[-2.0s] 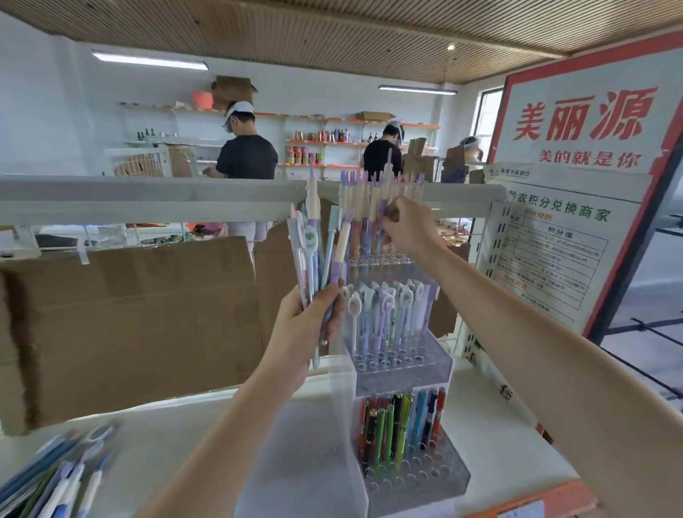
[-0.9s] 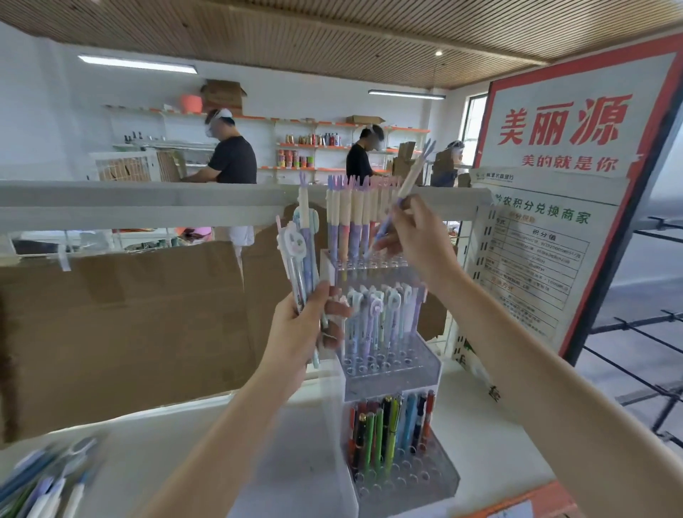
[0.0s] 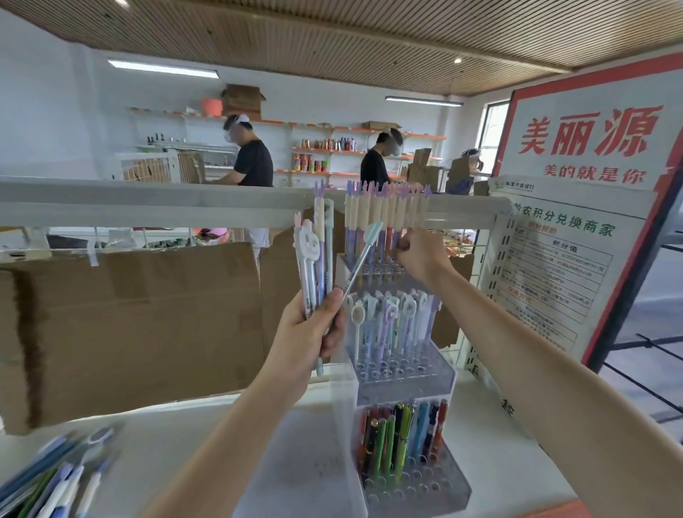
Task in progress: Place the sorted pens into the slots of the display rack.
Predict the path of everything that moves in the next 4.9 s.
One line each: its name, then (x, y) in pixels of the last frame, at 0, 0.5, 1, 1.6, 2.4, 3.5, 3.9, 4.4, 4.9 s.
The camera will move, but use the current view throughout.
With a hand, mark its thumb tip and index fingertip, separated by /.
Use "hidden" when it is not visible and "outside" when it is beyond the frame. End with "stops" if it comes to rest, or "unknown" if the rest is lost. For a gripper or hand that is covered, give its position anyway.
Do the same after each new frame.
bunch of pastel pens: (316, 276) (355, 308) (334, 316) (336, 318) (359, 325) (357, 326) (344, 306) (341, 281) (341, 280)
mint green pen: (357, 266) (422, 274) (428, 301) (424, 329) hidden hidden hidden hidden hidden
cream bunny-ear pen: hidden hidden hidden hidden (372, 295) (379, 320) (417, 259) (416, 230) hidden
cream and purple bunny-ear pen: hidden hidden hidden hidden hidden hidden hidden (349, 258) (369, 248)
cream and pink bunny-ear pen: hidden hidden hidden hidden (350, 314) (345, 313) (335, 292) (332, 273) (331, 271)
left hand: (342, 292)/(336, 310) (377, 328)/(378, 330) (356, 334)/(359, 355) (360, 339)/(362, 345) (374, 343)/(383, 348) (376, 345)/(379, 355) (364, 311)/(373, 321) (357, 296)/(353, 304) (361, 295)/(356, 307)
right hand: (396, 249)/(396, 259) (405, 292)/(403, 302) (419, 319)/(419, 320) (405, 345)/(412, 350) (434, 303)/(433, 309) (391, 333)/(388, 338) (416, 262)/(416, 266) (406, 238)/(407, 235) (382, 269)/(376, 274)

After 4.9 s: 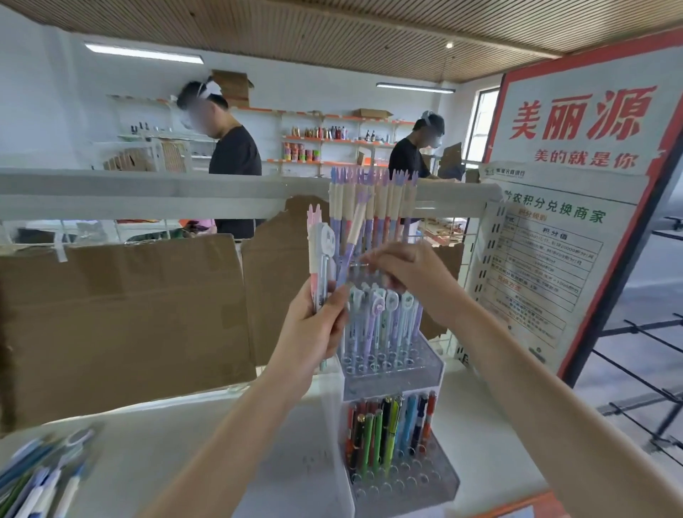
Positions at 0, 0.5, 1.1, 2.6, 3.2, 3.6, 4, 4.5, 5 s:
bunch of pastel pens: (323, 272) (325, 274) (324, 282) (352, 330) (330, 335) (293, 335) (315, 332) hidden hidden
cream and purple bunny-ear pen: (352, 238) (428, 196) (407, 218) hidden hidden hidden hidden hidden hidden
pale green pen with oval clip: hidden hidden (333, 277) (425, 323) stops
white pen with oval clip: hidden hidden hidden (362, 319) (377, 310) (356, 315) (349, 330) stops
white and lilac pen with oval clip: hidden hidden hidden hidden (335, 328) (297, 333) (318, 333) (393, 309) (369, 324)
cream and pink bunny-ear pen: (313, 263) (316, 263) (312, 277) (345, 332) (322, 342) (287, 340) (306, 338) stops
left hand: (345, 288)/(340, 301) (346, 285)/(341, 303) (331, 298)/(324, 314) (357, 350)/(368, 361) (327, 361)/(343, 366) (292, 357)/(299, 376) (309, 361)/(315, 376) (307, 353)/(327, 353) (306, 358)/(321, 369)
right hand: (367, 260)/(361, 266) (416, 216)/(413, 219) (404, 236)/(400, 238) (417, 321)/(424, 330) (362, 331)/(364, 337) (348, 331)/(358, 341) (340, 347)/(351, 351) (389, 308)/(377, 314) (371, 331)/(366, 344)

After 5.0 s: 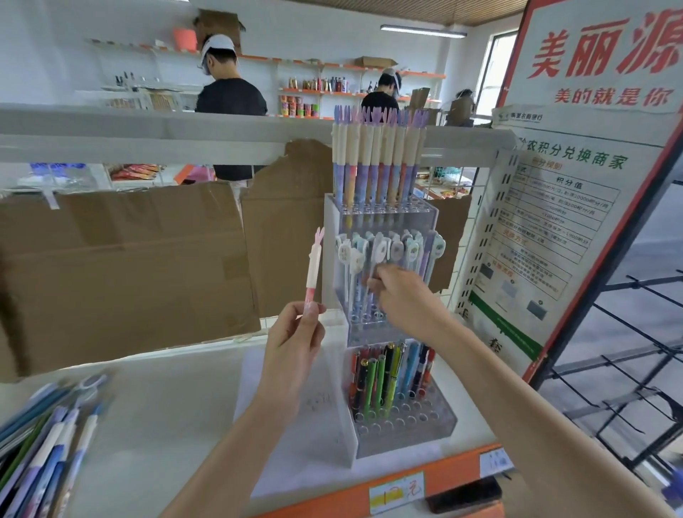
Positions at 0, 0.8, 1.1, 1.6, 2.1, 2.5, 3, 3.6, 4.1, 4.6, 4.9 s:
cream and pink bunny-ear pen: (312, 282) (372, 202) (433, 129) (422, 161) (421, 164) (422, 164) (422, 164) hidden hidden hidden hidden
bunch of assorted pens: (45, 453) (45, 453) (45, 453) (45, 453) (45, 453) (45, 453) (45, 453) (12, 460) (23, 466) (16, 466) outside
left hand: (310, 305)/(325, 315) (359, 242)/(357, 265) (342, 280)/(343, 288) (366, 316)/(359, 319) (365, 315)/(355, 322) (362, 314)/(355, 323) (306, 345)/(317, 339) (79, 452)/(36, 428) (76, 462)/(67, 436) (87, 457)/(76, 442) (131, 409)/(131, 387)
right hand: (375, 281)/(370, 294) (361, 215)/(353, 225) (423, 147)/(421, 154) (421, 180)/(420, 187) (423, 190)/(420, 201) (433, 197)/(434, 199) (341, 307)/(334, 301) (165, 465)/(166, 449) (169, 454)/(172, 446) (171, 453)/(174, 446) (169, 421)/(173, 411)

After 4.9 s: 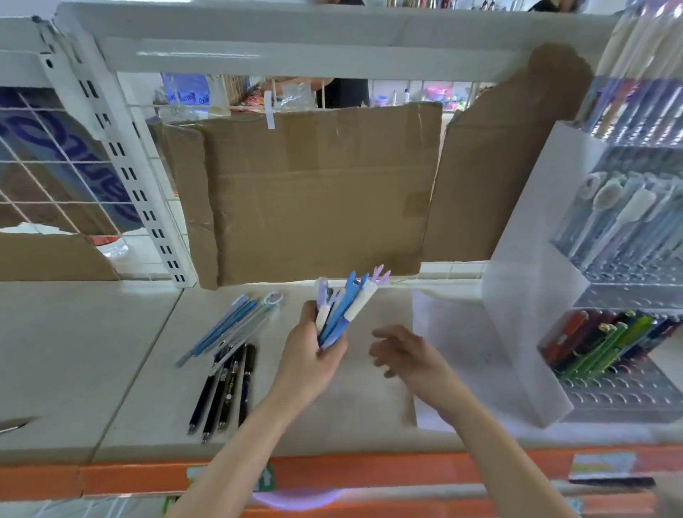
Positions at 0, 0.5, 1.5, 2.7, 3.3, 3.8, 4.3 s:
bunch of assorted pens: (337, 318) (386, 330) outside outside outside outside outside
cream pen with blue ears: hidden hidden (585, 265) outside (636, 79) (666, 73) (666, 73)
red pen: hidden hidden hidden (557, 244) (568, 234) (578, 231) (567, 306)
left hand: (342, 330)/(343, 310) (379, 363)/(388, 349) (571, 280)/(545, 295) (587, 208)/(572, 226) (593, 203)/(591, 214) (607, 200)/(595, 213) (589, 293)/(575, 309)
right hand: (370, 348)/(368, 339) (335, 338)/(359, 291) (577, 219)/(541, 226) (682, 27)/(675, 33) (617, 92)/(612, 119) (589, 161)/(591, 183) (681, 242)/(678, 248)

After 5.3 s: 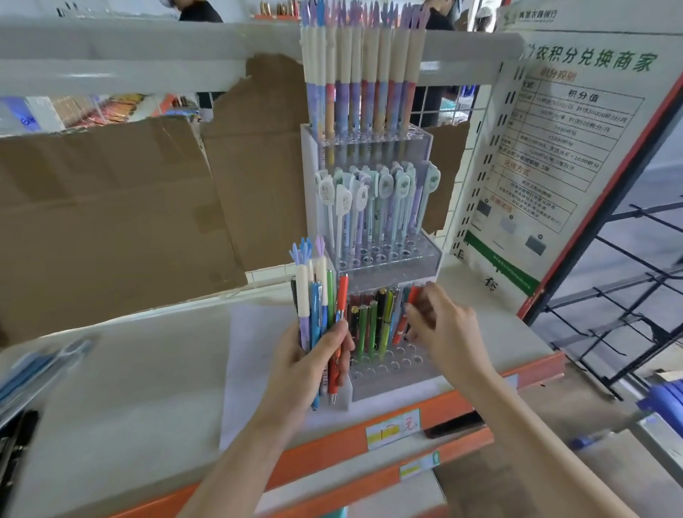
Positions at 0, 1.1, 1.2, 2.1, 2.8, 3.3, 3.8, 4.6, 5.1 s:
bunch of assorted pens: (318, 320) (355, 319) (365, 317) (352, 308) (355, 314) (352, 313) stops
red pen: (338, 329) (372, 337) (382, 337) (426, 306) (414, 314) stops
green pen: (331, 310) (371, 309) (381, 307) (368, 313) (373, 321) (371, 322) (366, 324) (364, 321) (370, 319)
left hand: (346, 324)/(351, 349) (382, 324)/(381, 340) (387, 322)/(386, 334) (379, 303)/(381, 333) (378, 311)/(386, 339) (376, 312)/(382, 343) (369, 313)/(377, 346) (370, 312)/(376, 342) (373, 310)/(379, 340)
right hand: (405, 306)/(412, 312) (385, 306)/(383, 312) (383, 306)/(386, 319) (428, 298)/(435, 302) (415, 316)/(421, 322) (410, 317)/(418, 320) (414, 316)/(422, 322) stops

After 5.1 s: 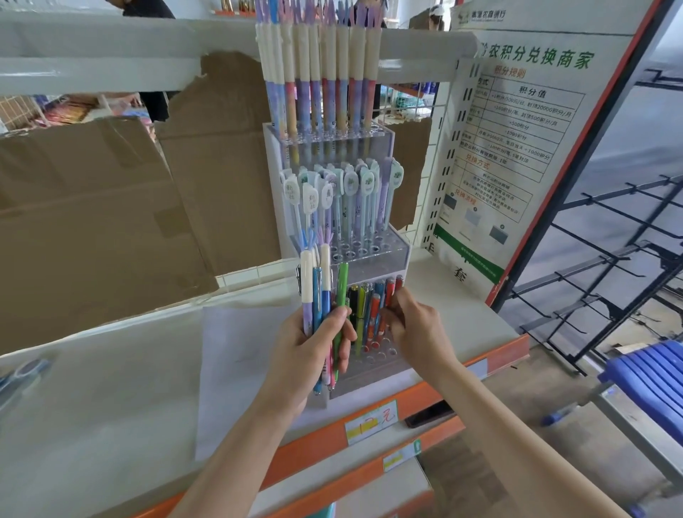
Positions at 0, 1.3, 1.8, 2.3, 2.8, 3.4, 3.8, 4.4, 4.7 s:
bunch of assorted pens: (320, 310) (347, 315) (321, 311) (319, 313) (342, 320) (324, 315) (323, 315) (318, 315) (318, 318)
green pen: (340, 316) (366, 325) (399, 302) (395, 311) stops
pink pen: hidden hidden (334, 307) (335, 306) (358, 329) (417, 294) (412, 295) (404, 310) (404, 309)
left hand: (344, 307)/(351, 336) (368, 319)/(373, 338) (344, 309)/(344, 332) (344, 311)/(348, 335) (364, 325)/(372, 340) (351, 317)/(354, 318) (351, 314)/(344, 326) (347, 314)/(331, 343) (341, 320)/(358, 323)
right hand: (386, 309)/(396, 315) (364, 307)/(369, 326) (398, 298)/(402, 307) (392, 313)/(400, 317) (354, 305)/(355, 318) (411, 277)/(422, 291) (412, 283)/(420, 290) (402, 310)/(412, 310) (408, 315)/(411, 311)

